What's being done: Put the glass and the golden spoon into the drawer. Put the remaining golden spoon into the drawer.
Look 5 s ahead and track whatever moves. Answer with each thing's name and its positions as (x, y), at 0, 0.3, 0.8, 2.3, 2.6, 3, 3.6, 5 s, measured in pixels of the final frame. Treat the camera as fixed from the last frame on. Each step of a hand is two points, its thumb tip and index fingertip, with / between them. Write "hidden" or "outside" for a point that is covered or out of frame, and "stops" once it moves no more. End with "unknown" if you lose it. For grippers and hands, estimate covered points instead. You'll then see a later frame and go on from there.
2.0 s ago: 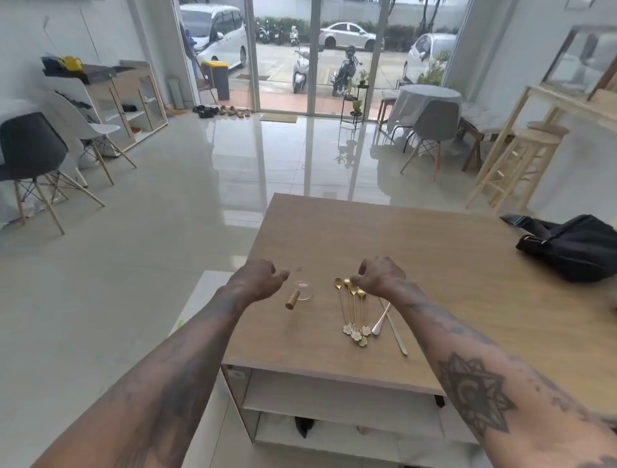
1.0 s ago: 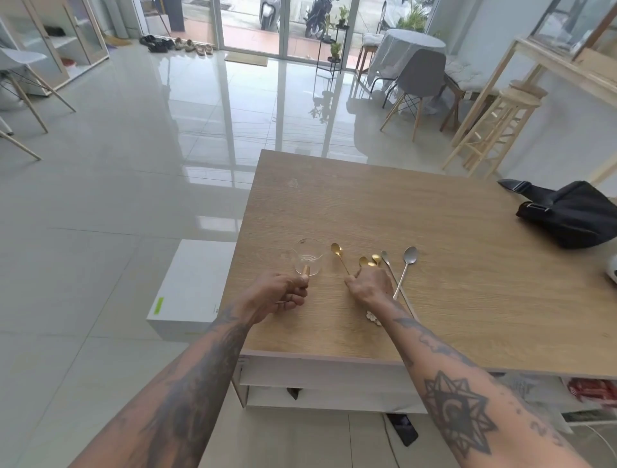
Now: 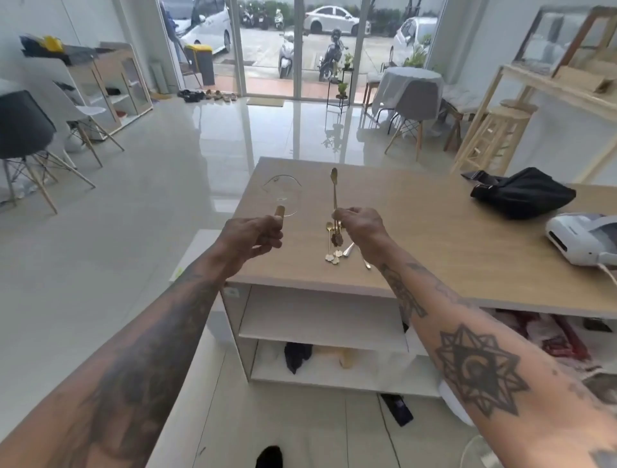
small glass cup with wooden handle: (282, 196) (262, 304) (263, 315) hidden hidden hidden hidden (272, 294)
pair of golden flower-handled spoons: (335, 206) (305, 315) (300, 331) (287, 310) stops
pair of golden flower-handled spoons: (333, 246) (333, 246) (333, 246) (333, 246) (333, 246) (333, 246) (321, 246) (316, 207)
single golden flower-handled spoon: (337, 241) (337, 241) (337, 241) (337, 241) (337, 241) (337, 241) (337, 241) (349, 205)
left hand: (282, 222)/(282, 229) (257, 338)/(259, 339) (263, 334)/(265, 340) (304, 240)/(308, 245) (318, 240)/(319, 244) (336, 241)/(326, 245) (325, 247)/(322, 246) (317, 206)/(316, 211)
right hand: (331, 213)/(332, 217) (306, 320)/(305, 327) (301, 337)/(305, 340) (348, 246)/(346, 254) (347, 235)/(346, 240) (347, 236)/(346, 240) (342, 240)/(345, 242) (347, 203)/(350, 212)

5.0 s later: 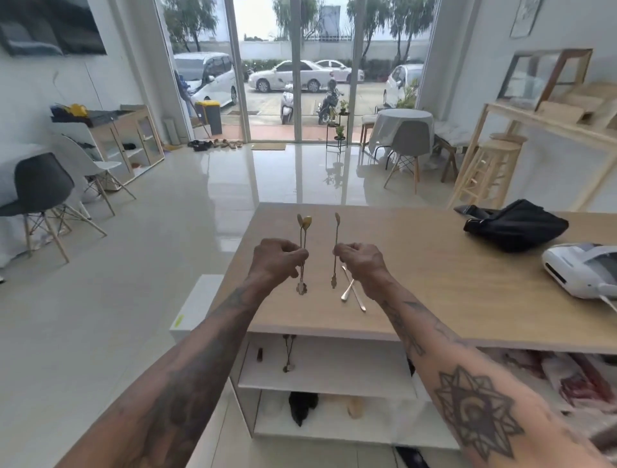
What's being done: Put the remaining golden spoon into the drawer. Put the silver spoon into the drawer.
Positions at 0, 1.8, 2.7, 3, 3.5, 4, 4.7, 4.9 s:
pair of golden flower-handled spoons: (303, 255) (287, 360) stops
single golden flower-handled spoon: (335, 251) (307, 357) stops
large-bowled silver spoon: (350, 286) (350, 286) (350, 286) (350, 286) (363, 282) (340, 250) (306, 290) (289, 356)
slim silver spoon: (354, 289) (354, 289) (354, 289) (354, 289) (357, 291) (373, 258) (351, 293) (332, 352)
left hand: (304, 253)/(304, 258) (283, 351)/(278, 355) (313, 303)/(312, 306) (334, 279)/(336, 282) (347, 298)/(344, 297) (339, 267)/(340, 268) (315, 326)/(314, 325) (298, 398)/(297, 398)
right hand: (334, 249)/(337, 257) (309, 356)/(309, 357) (351, 311)/(352, 316) (374, 292)/(371, 297) (369, 305)/(371, 308) (377, 291)/(372, 286) (365, 339)/(363, 341) (352, 401)/(349, 402)

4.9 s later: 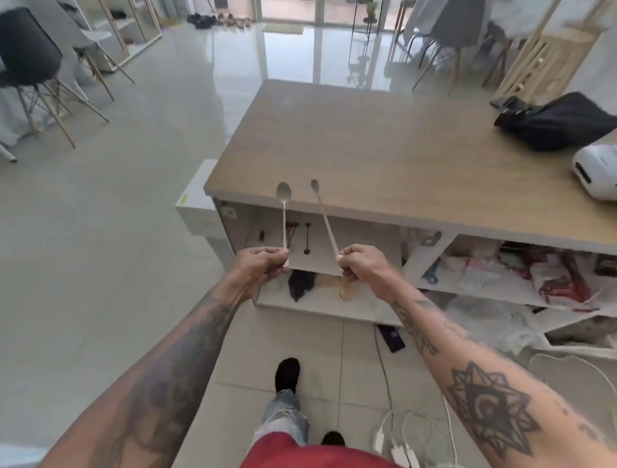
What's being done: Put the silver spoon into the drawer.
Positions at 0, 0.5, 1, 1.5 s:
large-bowled silver spoon: (284, 222) (282, 255) (297, 243) (298, 243)
slim silver spoon: (327, 222) (317, 254) (311, 240) (310, 241)
left hand: (289, 254)/(289, 256) (282, 277)/(281, 279) (298, 255)/(291, 259) (294, 254)/(290, 259)
right hand: (340, 262)/(337, 262) (319, 278)/(319, 279) (312, 257)/(311, 259) (316, 253)/(316, 258)

